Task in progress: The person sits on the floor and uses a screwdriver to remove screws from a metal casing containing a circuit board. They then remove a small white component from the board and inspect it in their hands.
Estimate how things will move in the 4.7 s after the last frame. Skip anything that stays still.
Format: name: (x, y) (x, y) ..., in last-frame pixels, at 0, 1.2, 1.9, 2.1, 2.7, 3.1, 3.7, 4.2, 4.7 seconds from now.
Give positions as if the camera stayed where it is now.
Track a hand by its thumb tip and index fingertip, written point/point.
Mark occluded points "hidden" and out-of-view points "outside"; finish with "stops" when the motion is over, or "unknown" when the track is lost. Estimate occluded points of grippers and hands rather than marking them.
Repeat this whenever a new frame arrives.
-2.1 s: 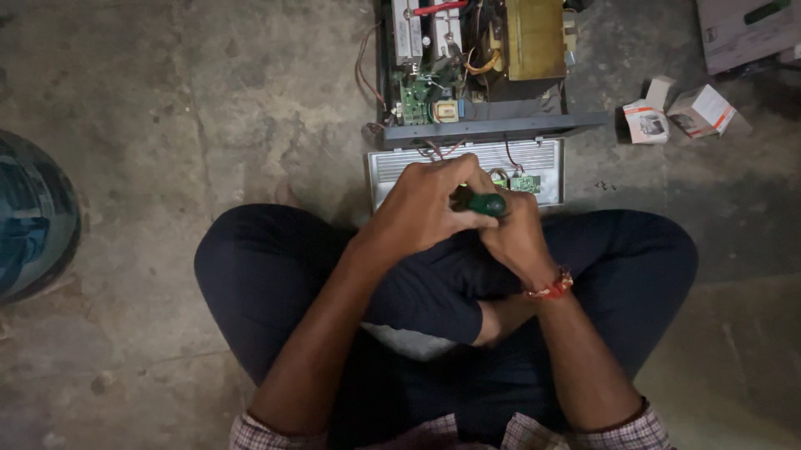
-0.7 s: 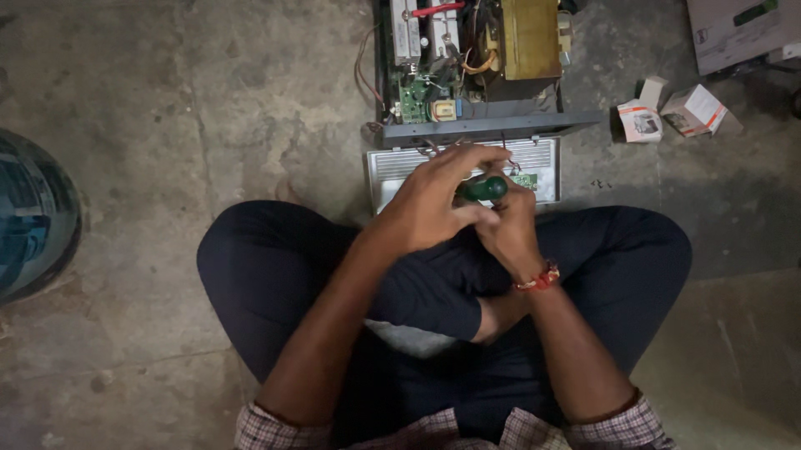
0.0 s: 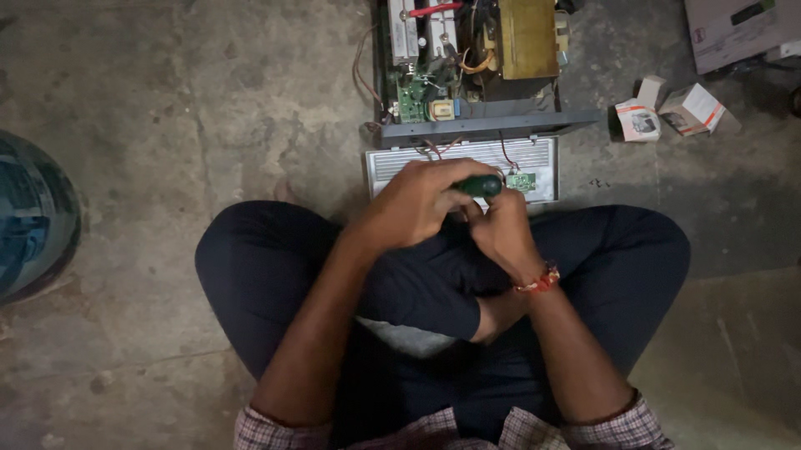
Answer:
green-handled screwdriver: (468, 188) (546, 176) (640, 169) (645, 170) (677, 172) (683, 161) (559, 169) (559, 168) (550, 178)
long green circuit board: (511, 183) (454, 188) (448, 187) (448, 188) (445, 189) (430, 193) stops
left hand: (471, 205)/(495, 174) (434, 198)/(437, 194) (444, 199)/(440, 190) (443, 194)/(446, 193) (500, 189)/(500, 179) (527, 149)/(527, 145) (554, 183)/(574, 147) (552, 179)/(574, 146) (559, 189)/(591, 154)
right hand: (466, 203)/(463, 189) (511, 177)/(518, 161) (594, 164)/(617, 146) (596, 164)/(621, 146) (623, 161)/(651, 147) (632, 160)/(642, 152) (534, 179)/(543, 172) (531, 179)/(543, 175) (534, 184)/(539, 179)

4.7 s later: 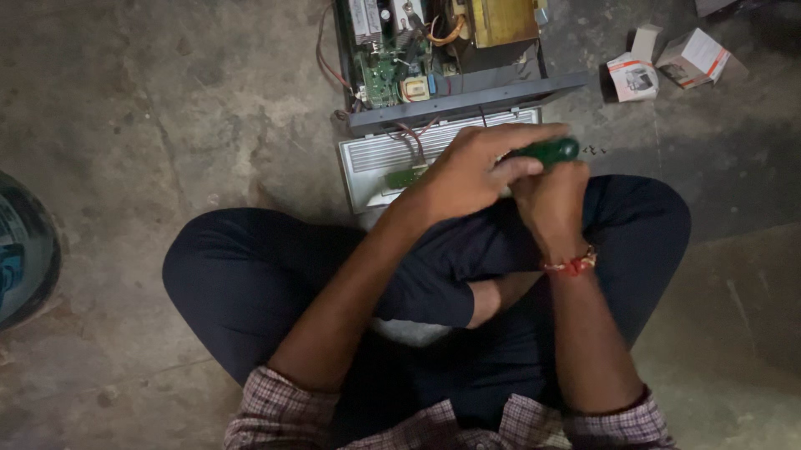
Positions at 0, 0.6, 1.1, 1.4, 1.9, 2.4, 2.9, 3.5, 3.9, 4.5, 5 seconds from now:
green-handled screwdriver: (532, 155) (529, 168) (517, 167) (522, 162) (513, 155) (518, 160) (528, 166) (517, 157) (532, 152) (593, 149) (663, 149)
long green circuit board: (419, 176) (419, 176) (419, 176) (419, 176) (419, 176) (419, 176) (419, 176) (419, 176) (444, 169) (428, 164) (415, 164)
left hand: (539, 170)/(571, 128) (538, 185)/(576, 150) (547, 195)/(531, 147) (555, 187)/(561, 138) (540, 176)/(531, 136) (544, 185)/(533, 141) (543, 180)/(567, 152) (540, 176)/(548, 138) (458, 172)/(470, 160) (462, 175)/(464, 174) (480, 158)/(477, 154)
right hand: (518, 161)/(524, 155) (511, 172)/(519, 159) (512, 174)/(515, 150) (511, 168)/(518, 154) (511, 170)/(511, 162) (507, 178)/(509, 157) (506, 173)/(508, 149) (504, 170)/(507, 160) (503, 172)/(500, 159) (547, 150)/(553, 141) (610, 136)/(618, 127)

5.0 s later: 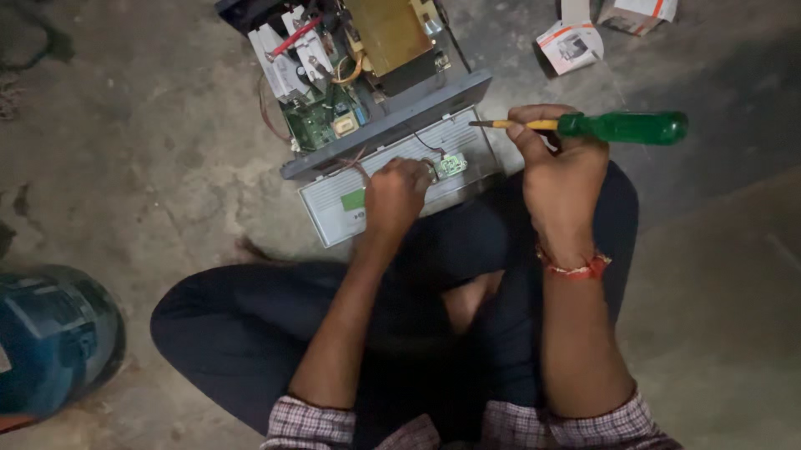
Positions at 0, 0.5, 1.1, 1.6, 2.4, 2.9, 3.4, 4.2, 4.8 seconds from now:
green-handled screwdriver: (573, 126) (587, 127) (568, 132) (564, 135) (560, 135) (557, 136) (552, 137) (401, 147) (422, 110)
left hand: (428, 173)/(425, 169) (410, 177)/(415, 167) (388, 195)/(390, 191) (384, 193)/(389, 188) (390, 182)/(390, 183) (394, 188)/(393, 178) (394, 182)/(396, 174) (375, 183)/(391, 174) (378, 199)/(389, 184)
right hand: (513, 128)/(519, 117) (525, 127)/(531, 115) (508, 134)/(516, 122) (506, 138)/(511, 127) (502, 141)/(507, 131) (500, 144)/(504, 133) (497, 145)/(501, 134) (402, 172)/(411, 162) (421, 141)/(441, 141)

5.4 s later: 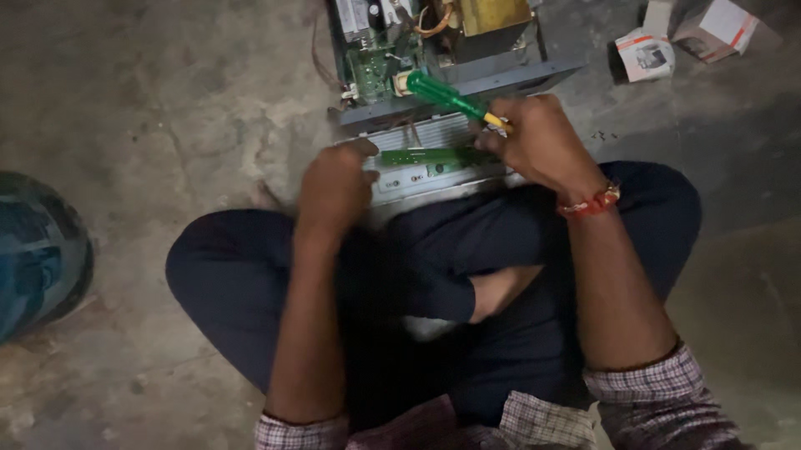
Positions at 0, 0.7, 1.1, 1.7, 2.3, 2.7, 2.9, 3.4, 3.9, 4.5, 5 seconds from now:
green-handled screwdriver: (471, 108) (456, 124) (462, 121) (462, 121) (465, 121) (464, 121) (464, 121) (465, 122) (479, 132) (679, 53) (611, 73)
long green circuit board: (438, 156) (433, 147) (435, 143) (438, 143) (439, 140) (439, 139) (438, 139) (439, 142) (442, 153) (449, 154) (444, 147)
left hand: (373, 176)/(375, 150) (391, 157)/(392, 143) (395, 150)/(400, 142) (396, 146)/(400, 140) (388, 154)/(402, 134) (386, 161)/(404, 135) (389, 160)/(406, 136) (390, 151)/(402, 138) (412, 168)/(394, 145) (477, 160)/(473, 154) (470, 149)/(468, 149)
right hand: (481, 142)/(480, 125) (478, 148)/(463, 127) (483, 144)/(470, 130) (494, 142)/(471, 122) (493, 141)/(472, 130) (494, 143)/(472, 127) (490, 142)/(472, 131) (491, 142)/(472, 131) (488, 157)/(501, 140) (616, 61)/(631, 44) (616, 85)/(712, 18)

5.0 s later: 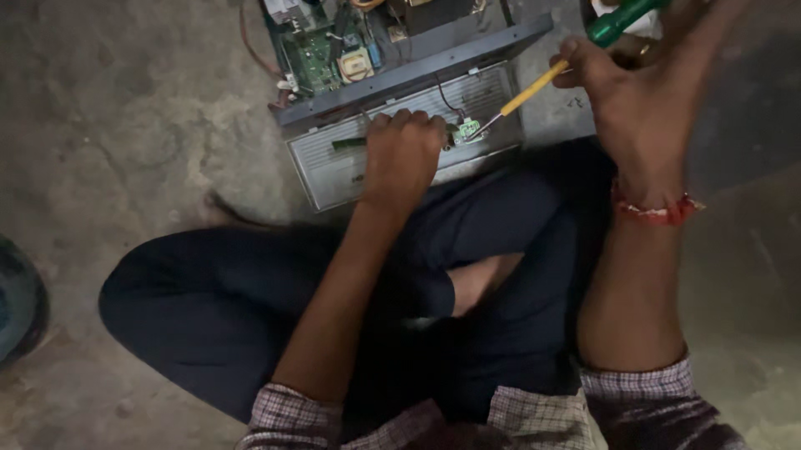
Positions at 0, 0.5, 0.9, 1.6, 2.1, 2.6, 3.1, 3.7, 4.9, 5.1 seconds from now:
green-handled screwdriver: (582, 50) (571, 36) (537, 32) (535, 43) (559, 48) (601, 54) (589, 67) (612, 57) (655, 55) (651, 53)
long green circuit board: (407, 136) (397, 138) (393, 133) (393, 140) (396, 144) (383, 145) (386, 149) (392, 148) (399, 144) (401, 140)
left hand: (435, 136)/(434, 137) (422, 142)/(426, 134) (410, 133)/(417, 122) (416, 141)/(419, 139) (410, 146)/(414, 149) (429, 150)/(433, 133) (427, 150)/(433, 130) (427, 175)/(430, 157) (412, 161)/(408, 159) (411, 163)/(407, 162)
right hand: (588, 62)/outside (577, 59)/outside (547, 58)/outside (548, 70)/(587, 2) (579, 68)/(669, 16) (622, 61)/(685, 19) (610, 77)/(713, 32) (632, 70)/(749, 28) (671, 75)/outside (672, 75)/outside

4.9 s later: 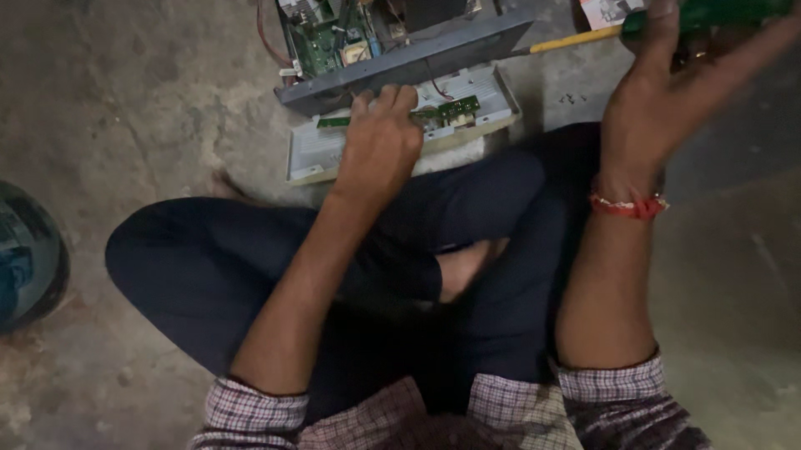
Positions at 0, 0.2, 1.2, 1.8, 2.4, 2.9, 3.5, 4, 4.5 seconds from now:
green-handled screwdriver: (638, 26) (638, 29) (572, 71) (582, 76) (540, 92) (533, 90) (535, 92) (543, 91) hidden
long green circuit board: (400, 116) (403, 114) (414, 106) (399, 113) (400, 104) (392, 105) (395, 107) hidden hidden
left hand: (412, 132)/(409, 132) (412, 136)/(408, 134) (407, 139)/(401, 118) (463, 130)/(460, 109) (471, 131)/(458, 93) (484, 118)/(457, 97) (485, 116)/(459, 109) (448, 142)/(442, 98) (454, 137)/(437, 94)
right hand: (656, 47)/(785, 18) (659, 49)/(786, 14) (504, 114)/(498, 91) (512, 126)/(514, 89) (516, 121)/(520, 86) (511, 120)/(514, 84) (512, 122)/(518, 91) (517, 127)/(521, 97) (521, 104)/(524, 96)

